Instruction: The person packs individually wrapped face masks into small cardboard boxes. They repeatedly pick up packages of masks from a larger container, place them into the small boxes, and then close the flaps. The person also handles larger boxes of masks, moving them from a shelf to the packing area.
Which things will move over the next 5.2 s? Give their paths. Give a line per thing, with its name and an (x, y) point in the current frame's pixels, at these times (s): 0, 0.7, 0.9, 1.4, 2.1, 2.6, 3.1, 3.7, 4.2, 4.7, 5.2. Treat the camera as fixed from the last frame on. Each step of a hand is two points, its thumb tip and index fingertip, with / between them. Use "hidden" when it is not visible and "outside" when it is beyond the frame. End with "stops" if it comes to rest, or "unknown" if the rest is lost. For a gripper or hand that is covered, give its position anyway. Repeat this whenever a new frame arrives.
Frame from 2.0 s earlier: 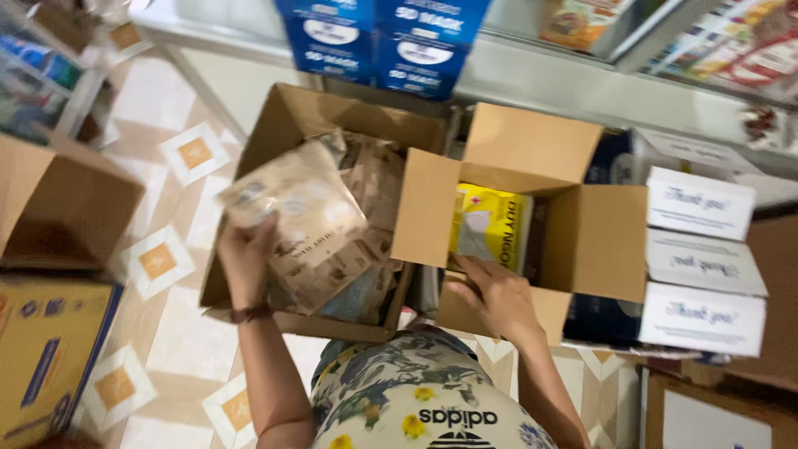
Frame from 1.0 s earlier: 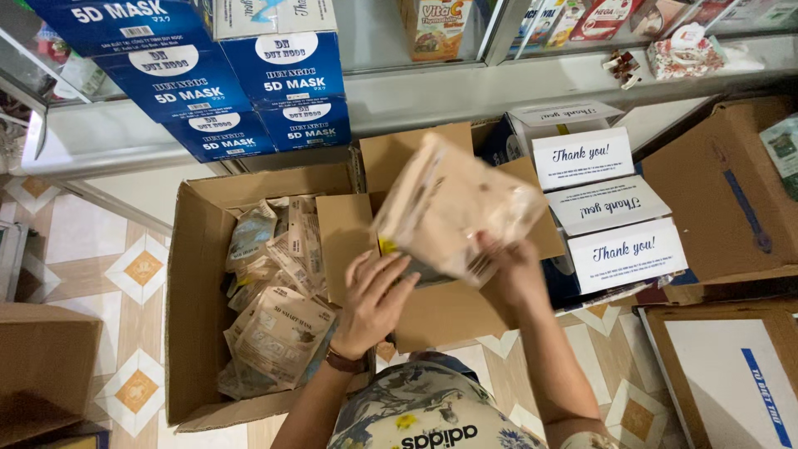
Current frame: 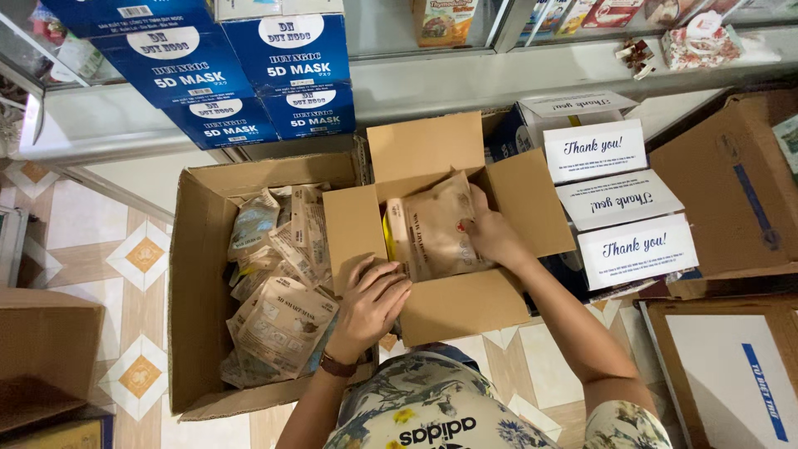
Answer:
beige face mask packet: (311, 224) (311, 224) (311, 224) (311, 224) (324, 227) (309, 237) (218, 221) (391, 265) (428, 237) (430, 220) (426, 229)
left hand: (407, 291)/(407, 282) (405, 290)/(405, 280) (406, 289)/(406, 280) (308, 269)/(311, 264) (334, 244)/(305, 243) (298, 250)/(287, 242) (226, 265)/(202, 251) (373, 296)/(379, 294) (345, 269)/(343, 244) (358, 268)/(357, 246) (361, 270)/(361, 249)
right hand: (463, 223)/(472, 187) (436, 258)/(433, 246) (417, 270)/(419, 251) (410, 275)/(409, 255) (407, 270)/(411, 252) (404, 271)/(408, 252) (405, 271)/(405, 255) (431, 272)/(441, 249) (470, 255)/(468, 242) (452, 251)/(442, 234) (430, 271)/(431, 261)

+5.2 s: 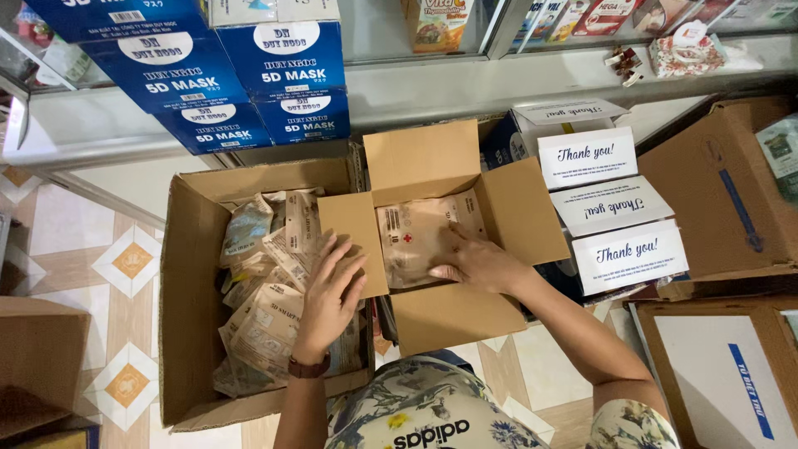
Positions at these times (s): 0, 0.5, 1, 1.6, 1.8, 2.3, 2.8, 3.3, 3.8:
beige face mask packet: (430, 237) (429, 237) (405, 248) (405, 248) (405, 248) (405, 248) (405, 248) (405, 248) hidden
beige face mask packet: (286, 256) (286, 256) (286, 256) (288, 266) (284, 262) (179, 252) (326, 238) (472, 204) (434, 232)
left hand: (364, 278)/(364, 257) (342, 268)/(344, 250) (296, 276)/(285, 270) (312, 278)/(294, 277) (293, 283)/(289, 282) (232, 296)/(232, 291) (329, 298)/(338, 291) (458, 329)/(455, 299) (443, 326)/(446, 303)
right hand: (433, 278)/(432, 268) (429, 285)/(426, 264) (407, 287)/(409, 272) (406, 285)/(410, 270) (403, 286)/(407, 269) (407, 289)/(408, 272) (399, 335)/(395, 294) (509, 236)/(508, 228) (472, 214)/(485, 176)

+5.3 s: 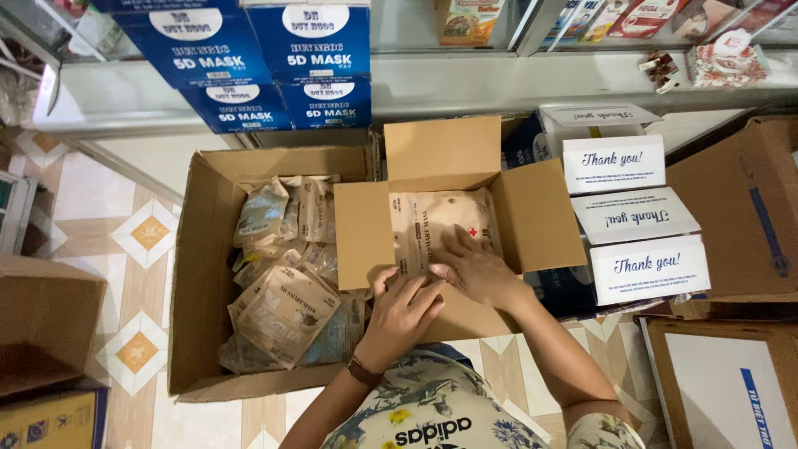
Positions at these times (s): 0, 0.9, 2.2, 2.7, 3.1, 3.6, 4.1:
beige face mask packet: (286, 313) (292, 310) (250, 254) (384, 280) (417, 262) (454, 224) (447, 231)
left hand: (439, 302)/(440, 279) (289, 300)/(254, 290) (218, 287)/(213, 274) (342, 278)/(336, 246) (338, 274)/(341, 242) (357, 282)/(354, 258) (359, 277)/(356, 255)
right hand: (434, 270)/(436, 248) (423, 262)/(428, 260) (423, 269)/(422, 257) (441, 293)/(441, 276) (477, 267)/(463, 244) (454, 182)/(440, 177) (438, 194)/(438, 190)

